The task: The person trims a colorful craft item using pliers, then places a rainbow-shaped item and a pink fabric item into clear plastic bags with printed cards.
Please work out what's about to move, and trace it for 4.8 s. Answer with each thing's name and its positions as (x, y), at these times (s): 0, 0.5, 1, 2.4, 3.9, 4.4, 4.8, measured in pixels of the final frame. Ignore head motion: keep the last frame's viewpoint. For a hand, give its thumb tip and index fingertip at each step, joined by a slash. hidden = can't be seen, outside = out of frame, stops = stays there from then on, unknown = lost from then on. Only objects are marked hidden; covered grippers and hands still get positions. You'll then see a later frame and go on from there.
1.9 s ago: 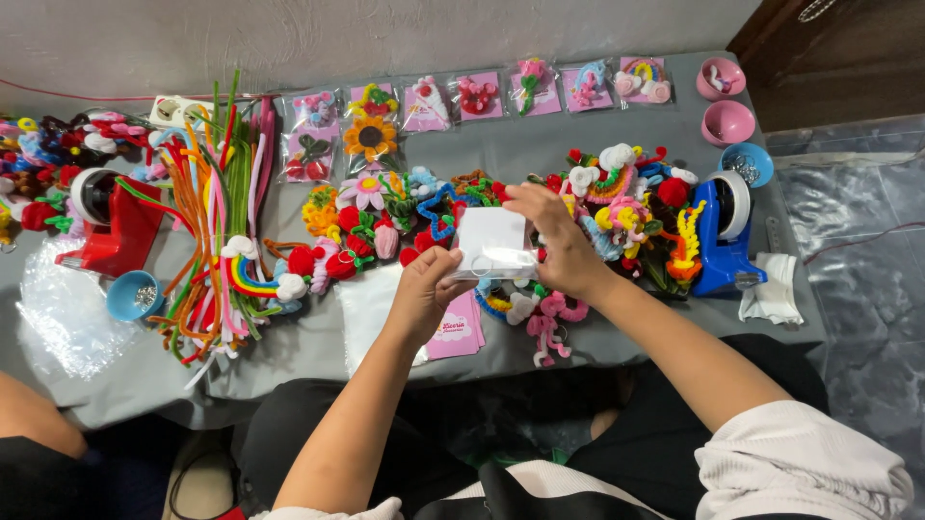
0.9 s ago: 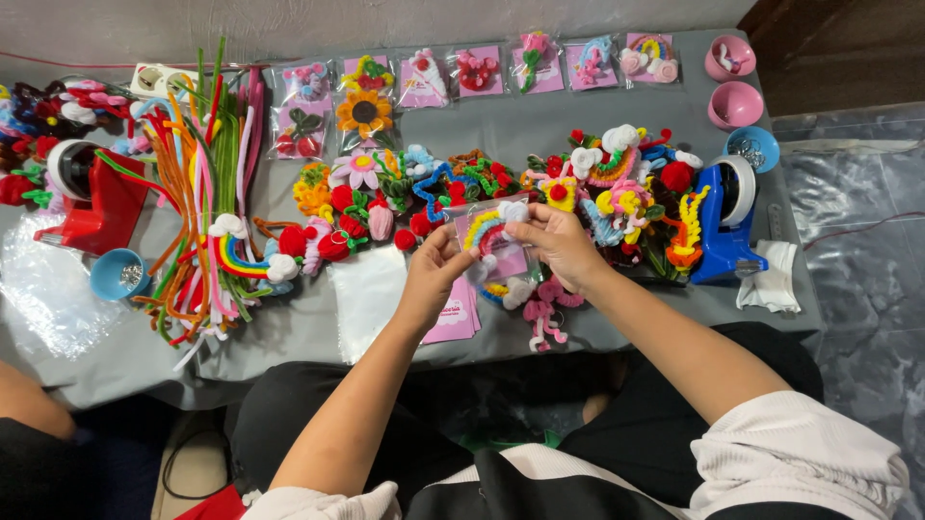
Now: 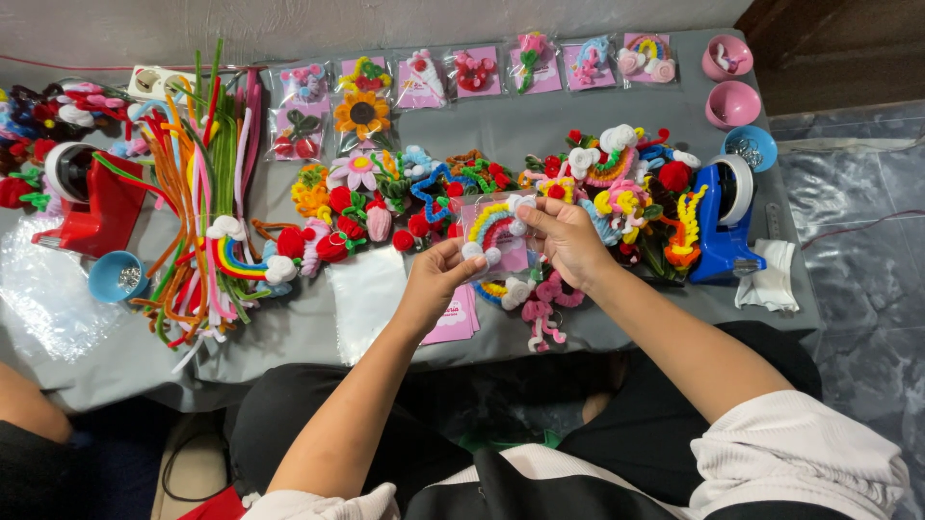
bagged pipe-cleaner rainbow with pink card: (496, 235) (495, 228) (473, 107) (430, 132) (395, 96) stops
clear plastic bag: (370, 302) (370, 302) (370, 302) (370, 302) (370, 302) (370, 302) (331, 249)
left hand: (488, 259)/(485, 236) (485, 253)/(482, 232) (381, 206)/(385, 188) (377, 227)/(390, 215) (339, 249)/(310, 246) (322, 249)/(311, 243) (327, 233)/(329, 232)
right hand: (517, 206)/(515, 206) (509, 210)/(509, 202) (484, 115)/(489, 97) (458, 125)/(468, 120) (441, 278)/(449, 236) (444, 277)/(455, 239) (445, 278)/(457, 241)

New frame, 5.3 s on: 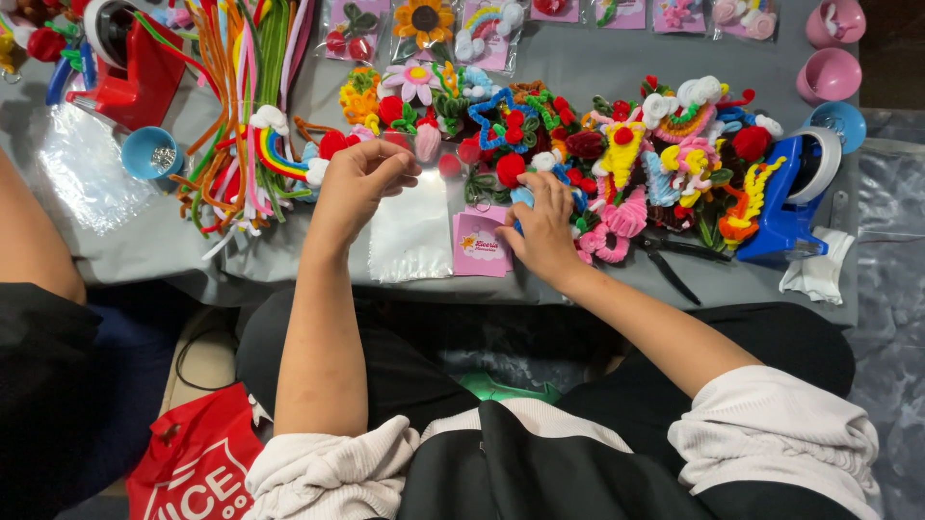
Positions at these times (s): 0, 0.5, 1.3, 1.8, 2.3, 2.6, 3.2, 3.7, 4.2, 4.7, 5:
clear plastic bag: (412, 191) (438, 178) (521, 240) (534, 238) (531, 242) (532, 244) (535, 245) (547, 248) (551, 272) stops
pink printed card: (480, 244) (505, 212) (585, 141) (561, 164) (555, 180) (551, 187) (541, 200) (542, 198) (533, 239) (526, 244) (528, 247)
left hand: (409, 160)/(416, 159) (402, 145)/(394, 143) (513, 209)/(512, 207) (517, 211)/(513, 205) (513, 206)/(511, 203) (514, 210)/(510, 207) (515, 206)/(512, 205) (513, 216)/(517, 208) (523, 244)/(520, 240) (529, 248)/(526, 244) (518, 247)/(516, 246)
right hand: (497, 231)/(515, 224) (531, 193)/(536, 175) (613, 147)/(614, 160) (592, 165)/(588, 169) (588, 177)/(583, 174) (582, 182)/(575, 177) (572, 189)/(559, 179) (574, 187)/(568, 162) (562, 215)/(550, 200) (549, 235)/(539, 214) (553, 234)/(540, 202)

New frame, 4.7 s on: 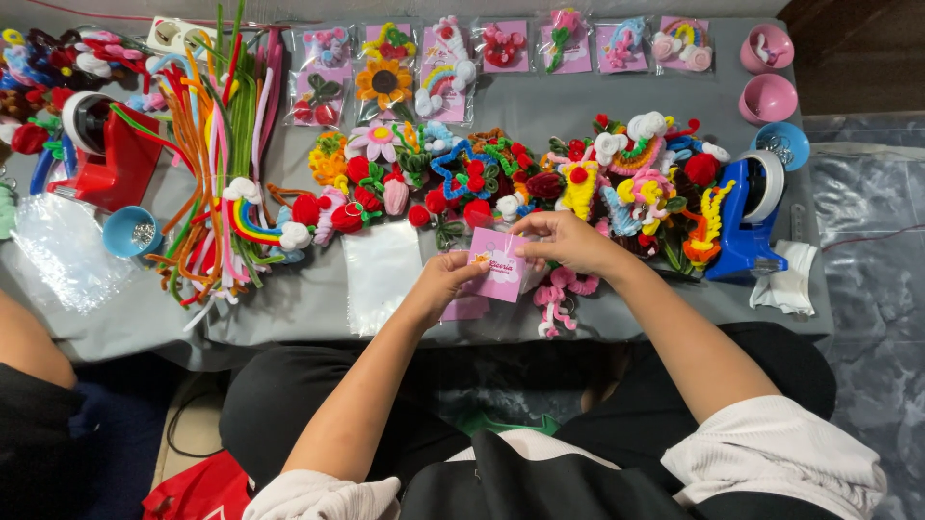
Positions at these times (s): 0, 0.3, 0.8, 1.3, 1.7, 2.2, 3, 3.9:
clear plastic bag: (496, 283) (498, 283) (495, 284) (438, 234) (284, 202) (259, 200) (294, 201) (383, 288)
pink printed card: (496, 264) (498, 267) (495, 277) (437, 234) (285, 207) (259, 204) (294, 206) (390, 288)
pink pipe-cleaner tulip keychain: (395, 196) (395, 196) (395, 196) (395, 196) (395, 196) (381, 198) (437, 177) (514, 209)
left hand: (498, 268)/(497, 265) (489, 268)/(488, 267) (490, 267)/(489, 266) (428, 223)/(426, 222) (278, 194)/(273, 191) (254, 194)/(250, 188) (293, 193)/(292, 192) (391, 235)/(374, 214)
right hand: (516, 254)/(506, 235) (520, 253)/(505, 224) (524, 250)/(506, 239) (521, 214)/(512, 188) (444, 191)/(437, 184) (389, 180)/(380, 182) (447, 194)/(430, 167) (535, 213)/(506, 206)

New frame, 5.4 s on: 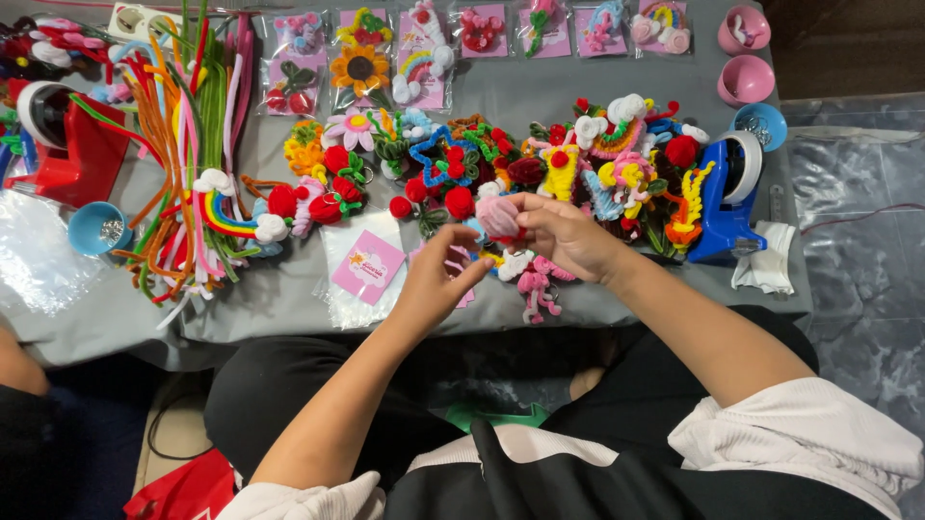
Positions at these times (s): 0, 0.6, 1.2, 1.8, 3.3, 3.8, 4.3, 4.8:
pink printed card: (369, 267) (369, 267) (369, 267) (369, 267) (369, 267) (373, 280) stops
pink pipe-cleaner tulip keychain: (499, 217) (458, 225) (446, 223) (475, 235) (494, 212) stops
left hand: (493, 266)/(477, 238) (468, 237)/(461, 207) (451, 237)/(448, 201) (473, 250)/(457, 205) (362, 232)/(337, 230) (373, 246)/(338, 229) (368, 244)/(340, 228) (364, 243)/(353, 240)
right hand: (518, 221)/(493, 209) (494, 256)/(476, 235) (501, 245)/(485, 236) (496, 239)/(491, 229) (497, 225)/(485, 214) (498, 226)/(485, 214) (498, 226)/(486, 216) (501, 227)/(492, 212)

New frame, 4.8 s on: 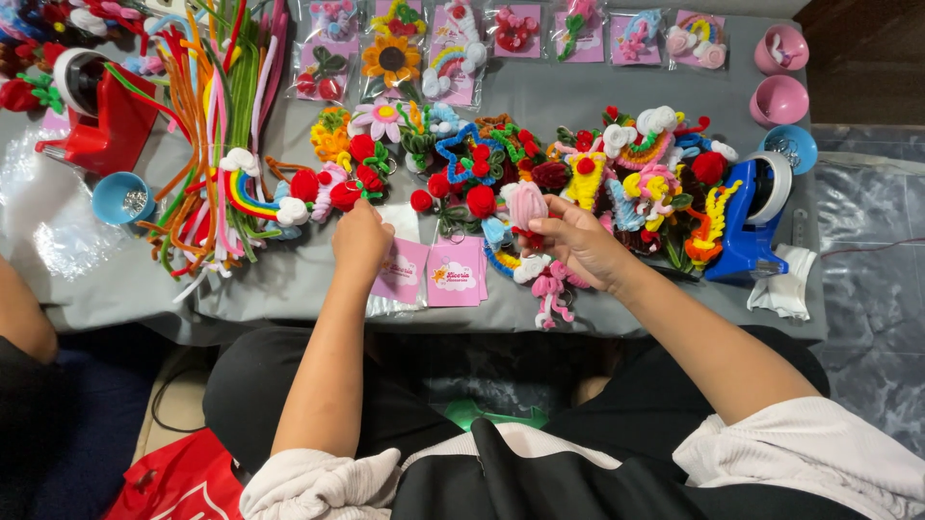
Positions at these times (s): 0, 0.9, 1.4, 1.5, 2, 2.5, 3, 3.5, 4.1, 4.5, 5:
clear plastic bag: (400, 263) (521, 229) (521, 221) (515, 226) (502, 222) (521, 241) (526, 248) (537, 235) (525, 233) (523, 250) (537, 241)
pink printed card: (400, 270) (523, 247) (521, 239) (514, 244) (498, 241) (513, 257) (517, 264) (527, 248) (515, 244) (515, 261) (525, 251)
pink pipe-cleaner tulip keychain: (525, 208) (569, 187) (574, 195) (566, 204) (584, 184) (607, 169) (563, 203) (594, 174) (565, 206) (543, 232) (595, 158)
left hand: (385, 227)/(374, 224) (479, 189)/(487, 192) (516, 224)/(511, 222) (520, 228)/(515, 226) (501, 219)/(494, 218) (516, 252)/(511, 245) (519, 257)/(518, 251) (501, 240)/(505, 237) (492, 243)/(493, 237) (497, 254)/(499, 251) (504, 248)/(506, 242)
right hand: (530, 222)/(521, 207) (538, 225)/(554, 186) (536, 224)/(560, 197) (527, 235)/(550, 207) (544, 215)/(565, 195) (581, 194)/(591, 163) (545, 226)/(555, 189) (558, 203)/(568, 189) (576, 219)/(570, 187) (564, 239)/(551, 210) (618, 175)/(592, 143)

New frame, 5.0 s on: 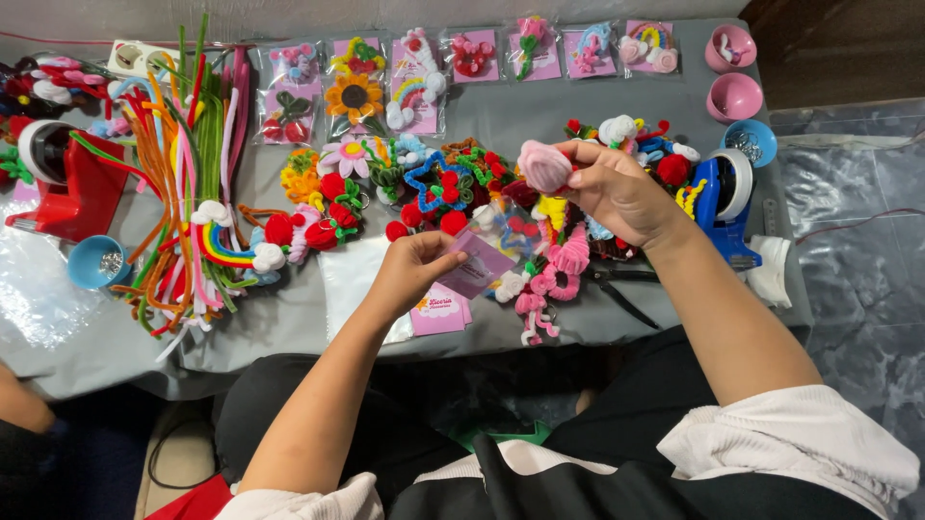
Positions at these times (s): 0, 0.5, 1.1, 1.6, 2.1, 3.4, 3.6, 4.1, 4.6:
clear plastic bag: (484, 253) (496, 246) (498, 246) (496, 248) (494, 257) (470, 257) (467, 267) (472, 267) (478, 224)
pink printed card: (474, 264) (487, 257) (495, 254) (493, 256) (489, 267) (464, 271) (461, 279) (467, 273) (473, 227)
pink pipe-cleaner tulip keychain: (545, 166) (546, 168) (533, 199) (527, 208) (512, 232) (486, 253) (484, 249) (493, 247) (485, 229)
left hand: (472, 260)/(474, 255) (481, 253)/(482, 248) (487, 249)/(487, 243) (484, 245)/(484, 240) (483, 253)/(487, 252) (469, 228)/(490, 233) (466, 219)/(475, 241) (462, 230)/(476, 224) (439, 230)/(449, 219)
right hand: (567, 180)/(540, 152) (556, 199)/(535, 151) (520, 242)/(518, 170) (528, 229)/(514, 186) (523, 246)/(521, 217) (494, 233)/(506, 236) (488, 267)/(496, 239) (507, 258)/(518, 249) (509, 231)/(509, 223)

